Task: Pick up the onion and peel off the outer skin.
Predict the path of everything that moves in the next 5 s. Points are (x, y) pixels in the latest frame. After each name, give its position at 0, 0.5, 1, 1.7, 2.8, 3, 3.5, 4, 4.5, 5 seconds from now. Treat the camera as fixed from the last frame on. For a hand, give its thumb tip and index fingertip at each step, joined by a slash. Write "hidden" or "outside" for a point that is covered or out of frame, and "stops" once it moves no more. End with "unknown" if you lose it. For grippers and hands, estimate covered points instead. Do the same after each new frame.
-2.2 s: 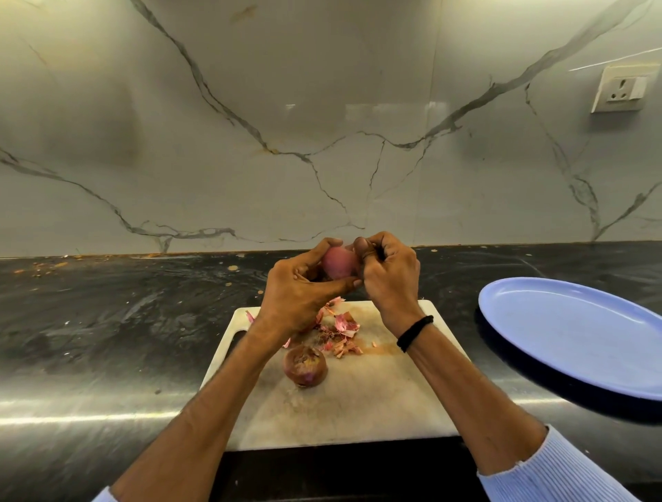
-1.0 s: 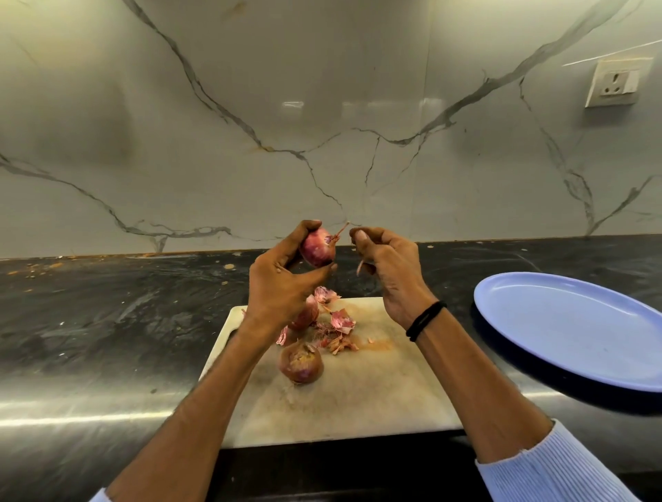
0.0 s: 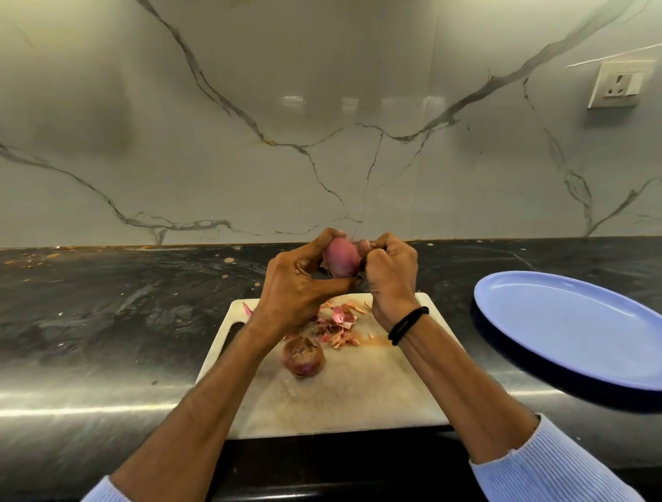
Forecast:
red onion with a thin stem: (341, 258) (327, 236) (320, 240) (322, 245) (330, 254) (325, 248) (316, 244) (314, 237) (328, 244) (323, 241)
left hand: (360, 283)/(347, 236) (342, 263)/(330, 224) (331, 250)/(323, 227) (332, 250)/(330, 233) (330, 248)/(341, 255) (323, 246)/(332, 240) (321, 243)/(325, 236) (311, 234)/(320, 227) (324, 239)/(336, 234) (317, 235)/(331, 234)
right hand: (365, 250)/(367, 255) (388, 246)/(384, 242) (354, 236)/(353, 218) (342, 242)/(338, 228) (357, 247)/(343, 234) (338, 237)/(337, 222) (338, 248)/(334, 248) (343, 236)/(346, 224) (352, 235)/(347, 232) (353, 237)/(359, 219)

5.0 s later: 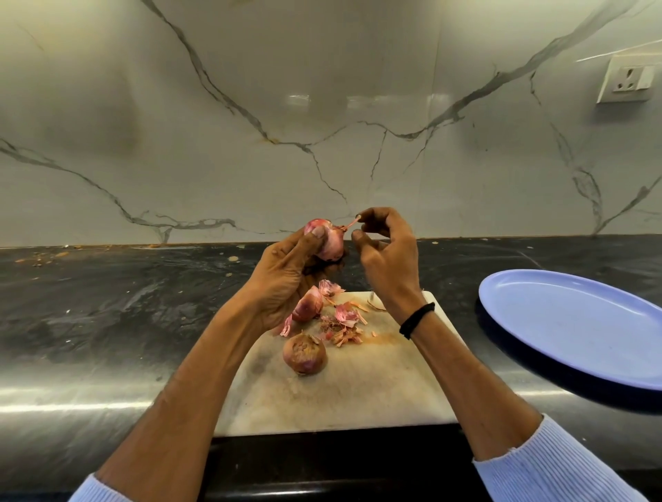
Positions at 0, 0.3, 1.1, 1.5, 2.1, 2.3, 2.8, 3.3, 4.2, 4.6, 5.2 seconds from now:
left hand: (319, 233)/(333, 231) (311, 228)/(332, 227) (312, 231)/(329, 234) (306, 226)/(323, 233) (310, 226)/(330, 237) (299, 217)/(321, 233) (301, 216)/(323, 235) (301, 216)/(323, 238) (307, 224)/(322, 229) (315, 235)/(317, 228) (318, 241)/(311, 226)
right hand: (355, 235)/(361, 217) (337, 238)/(343, 217) (319, 257)/(332, 231) (321, 251)/(338, 227) (348, 241)/(341, 232) (362, 237)/(352, 229) (343, 245)/(335, 219) (346, 240)/(342, 231) (318, 255)/(335, 228) (330, 251)/(335, 230) (337, 251)/(339, 240)

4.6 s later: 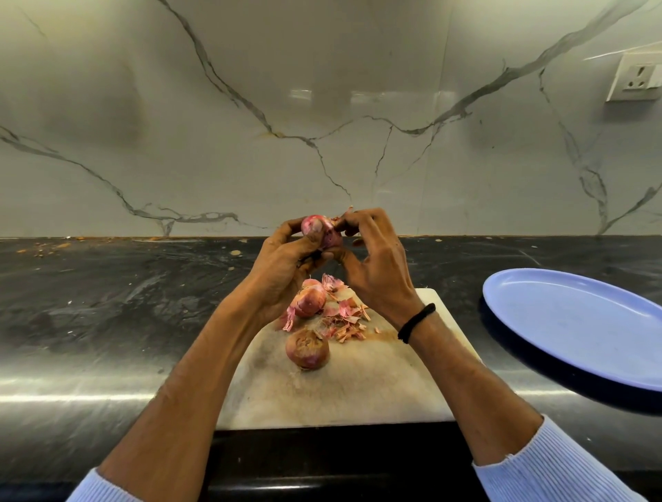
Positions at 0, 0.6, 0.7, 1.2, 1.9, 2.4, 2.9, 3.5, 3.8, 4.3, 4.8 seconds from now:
red onion with a thin stem: (322, 233) (320, 231) (321, 231) (318, 231) (317, 233) (321, 238) (331, 241) (332, 244) stops
left hand: (321, 230)/(322, 223) (323, 236)/(316, 220) (324, 235)/(316, 220) (323, 236)/(313, 218) (297, 229)/(323, 227) (297, 212)/(328, 232) (311, 217)/(331, 241) (323, 242)/(327, 242) (321, 245)/(325, 247) (320, 241)/(326, 251) (317, 245)/(321, 259)
right hand: (335, 246)/(341, 224) (341, 246)/(344, 236) (336, 246)/(343, 225) (335, 246)/(343, 238) (334, 240)/(372, 213) (319, 262)/(327, 214) (341, 236)/(337, 227) (343, 237)/(338, 223) stops

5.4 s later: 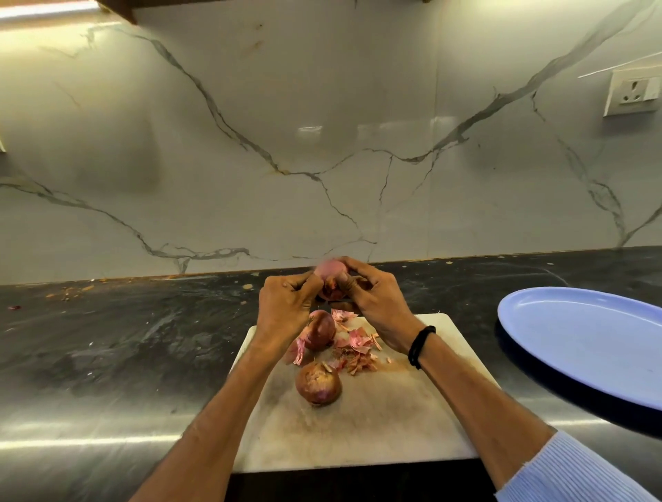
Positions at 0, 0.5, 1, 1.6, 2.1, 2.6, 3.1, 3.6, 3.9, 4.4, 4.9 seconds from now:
red onion with a thin stem: (332, 279) (335, 278) (341, 270) stops
left hand: (321, 275)/(327, 281) (321, 277)/(328, 280) (321, 264)/(323, 257) (321, 266)/(322, 262) (313, 262)/(317, 254) (329, 273)/(329, 256) (326, 271)/(326, 253) (329, 272)/(325, 253) (335, 272)/(332, 253) (326, 272)/(324, 252) (332, 270)/(327, 250)
right hand: (339, 276)/(337, 261) (345, 274)/(340, 258) (352, 268)/(346, 255) (349, 267)/(345, 249) (354, 263)/(348, 249) (350, 267)/(343, 250) (356, 258)/(347, 247) (357, 258)/(346, 250) (360, 256)/(349, 252) (360, 255)/(352, 262) (353, 264)/(348, 254)

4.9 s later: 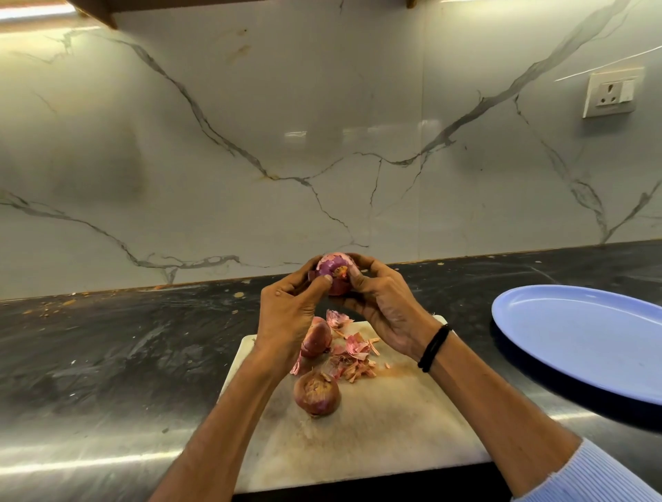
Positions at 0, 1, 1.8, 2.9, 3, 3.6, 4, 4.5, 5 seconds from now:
right hand: (348, 270)/(342, 260) (339, 286)/(336, 267) (339, 282)/(339, 270) (340, 285)/(342, 269) stops

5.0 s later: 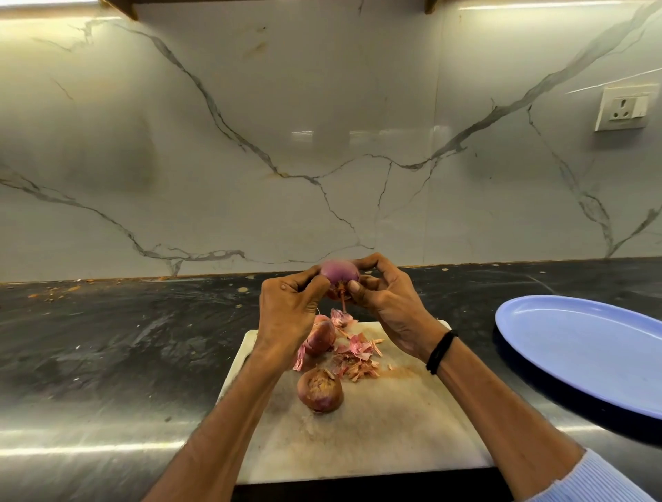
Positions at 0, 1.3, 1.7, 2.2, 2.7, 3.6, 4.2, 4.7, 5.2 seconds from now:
red onion with a thin stem: (339, 277) (351, 263) (343, 268) (350, 262) (346, 267) (344, 275) (344, 279) (337, 283) (343, 278)
left hand: (328, 277)/(328, 259) (336, 276)/(330, 268) (333, 276)/(329, 270) (320, 269)/(324, 273) (334, 275)/(321, 247) (307, 270)/(313, 292) (332, 274)/(330, 254) (315, 265)/(319, 253) (322, 267)/(314, 242)
right hand: (347, 287)/(349, 269) (356, 277)/(366, 261) (347, 284)/(359, 263) (359, 275)/(366, 258) (354, 279)/(360, 260) (354, 282)/(354, 261) (352, 282)/(346, 261) (348, 289)/(339, 263) (355, 281)/(349, 259)

